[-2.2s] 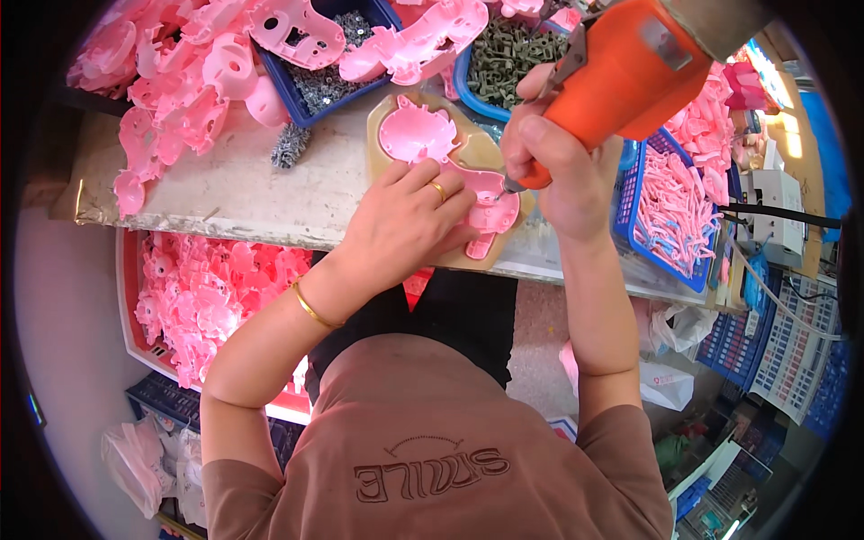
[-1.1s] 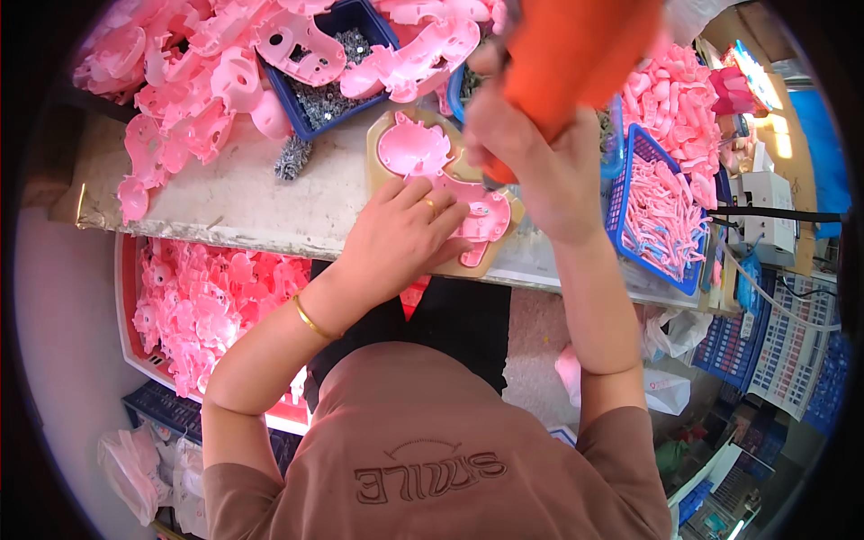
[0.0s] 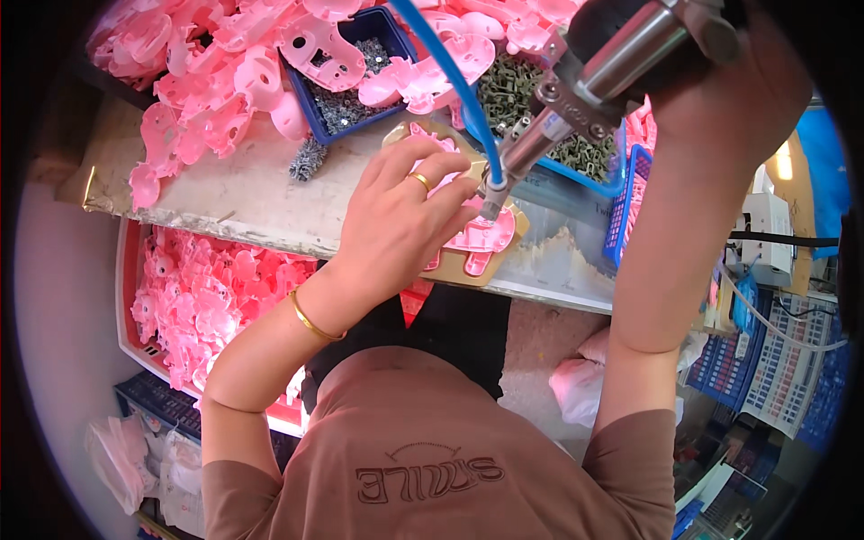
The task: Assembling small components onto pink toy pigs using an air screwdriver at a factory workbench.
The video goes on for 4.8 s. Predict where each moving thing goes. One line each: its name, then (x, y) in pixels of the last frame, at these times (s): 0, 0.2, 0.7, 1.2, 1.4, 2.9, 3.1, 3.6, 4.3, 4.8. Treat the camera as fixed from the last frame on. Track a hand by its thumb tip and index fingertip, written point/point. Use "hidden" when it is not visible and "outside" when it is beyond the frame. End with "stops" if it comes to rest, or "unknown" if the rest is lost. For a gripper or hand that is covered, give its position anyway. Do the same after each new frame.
silver air screwdriver with blue hose: (607, 74) (608, 81) (591, 113) (611, 125) (612, 131) (624, 70) (648, 56) outside stops
pink pig body shell: (459, 209) (461, 213) (462, 215) (450, 210) (448, 210) (460, 205) (470, 206) (505, 231) hidden hidden
left hand: (465, 212)/(466, 185) (466, 210)/(460, 197) (458, 231)/(451, 215) (448, 231)/(436, 219) (454, 245)/(444, 228) (439, 249)/(428, 231) (453, 249)/(442, 234) (474, 243)/(470, 232) (219, 346)/(209, 316) (342, 305)/(340, 257)

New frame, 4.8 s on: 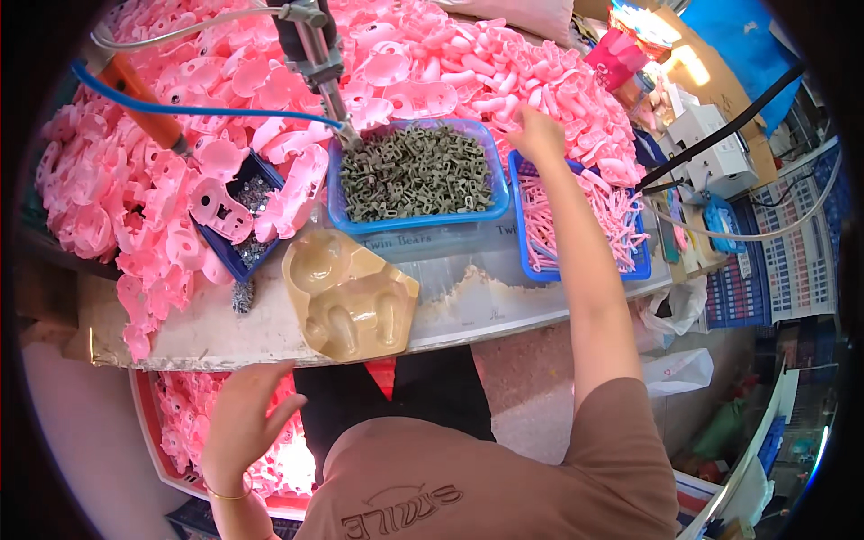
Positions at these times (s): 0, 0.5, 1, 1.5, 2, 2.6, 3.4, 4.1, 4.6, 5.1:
pink pig body shell: (294, 193) (294, 193) (294, 193) (294, 193) (286, 193) (331, 290) (351, 293) stops
small pink pig leg: hidden (445, 248) (385, 312) (386, 307) (387, 334) stops
small pink pig leg: hidden hidden hidden (395, 270) (348, 340) stops
left hand: (297, 401)/(283, 365) (407, 315)/(412, 255) (388, 343)/(398, 318) (396, 354)/(399, 329) (352, 369)/(349, 357) (324, 349)/(319, 338) (358, 346)/(333, 289) (354, 348)/(331, 289) (351, 349)/(328, 289) (349, 324)/(337, 276)
right hand: (512, 133)/(523, 124) (452, 251)/(463, 246) (588, 140)/(592, 136) (396, 258)/(395, 239) (318, 232)/(315, 213) (366, 332)/(345, 305) (397, 319)/(378, 276) (394, 326)/(369, 277) (400, 283)/(387, 250) (404, 192)/(411, 189)

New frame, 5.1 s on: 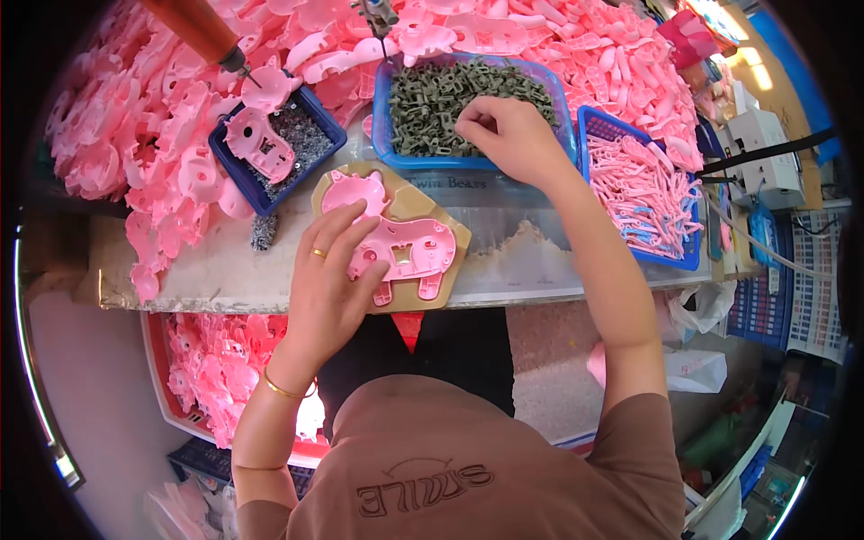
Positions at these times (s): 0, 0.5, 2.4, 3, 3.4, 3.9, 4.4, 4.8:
pink pig body shell: (391, 240) (391, 240) (391, 240) (378, 234) (375, 229) (372, 227) (368, 231) (382, 234)
small olive-green plastic clip: (460, 127) (411, 242) (414, 262) (374, 251) stops
thin pink linkage rod: hidden (615, 175) (426, 257) (381, 256) hidden hidden hidden (393, 249)
left hand: (383, 270)/(376, 216) (406, 246)/(414, 229) (402, 241)/(412, 241) (322, 248)/(321, 229) (374, 281)/(376, 256) (379, 286)/(374, 264) (380, 280)/(373, 260) (382, 280)/(375, 256)
right hand: (459, 131)/(466, 129) (597, 179)/(592, 162) (437, 265)/(435, 237) (397, 258)/(390, 243) (398, 257)/(393, 246) (391, 256)/(392, 247) (389, 251)/(385, 238) (425, 250)/(430, 240)

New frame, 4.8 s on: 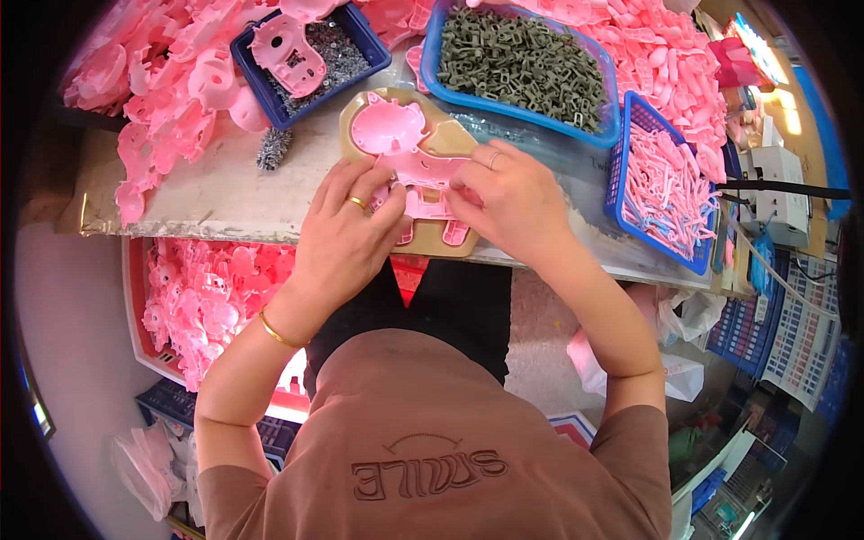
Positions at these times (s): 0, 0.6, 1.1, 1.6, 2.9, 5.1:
left hand: (402, 220)/(399, 191) (399, 220)/(399, 185) (299, 101)/(300, 101) (311, 93)/(314, 93) (437, 209)/(421, 157) (436, 182)/(410, 147)
right hand: (454, 194)/(462, 185) (394, 150)/(401, 119) unknown

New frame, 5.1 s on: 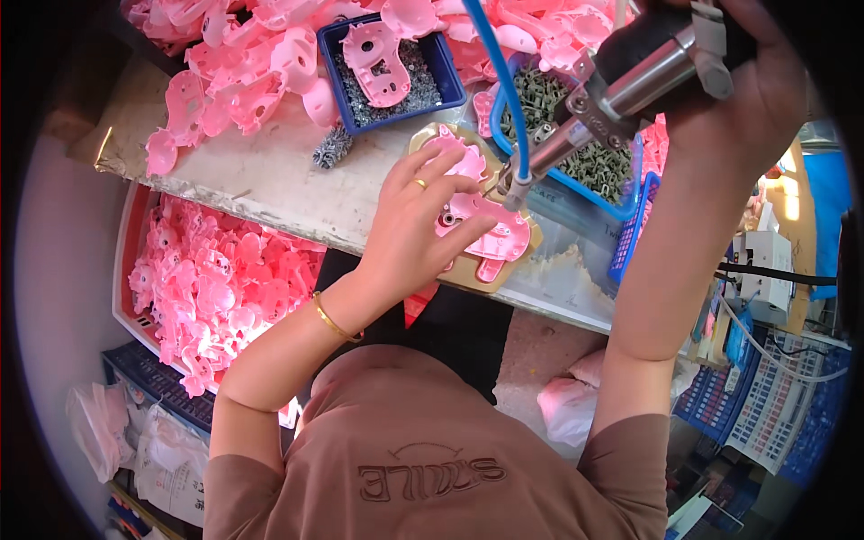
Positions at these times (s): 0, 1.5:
silver air screwdriver with blue hose: (628, 92) (596, 57)
left hand: (482, 222)/(466, 185) (434, 255)/(438, 237)

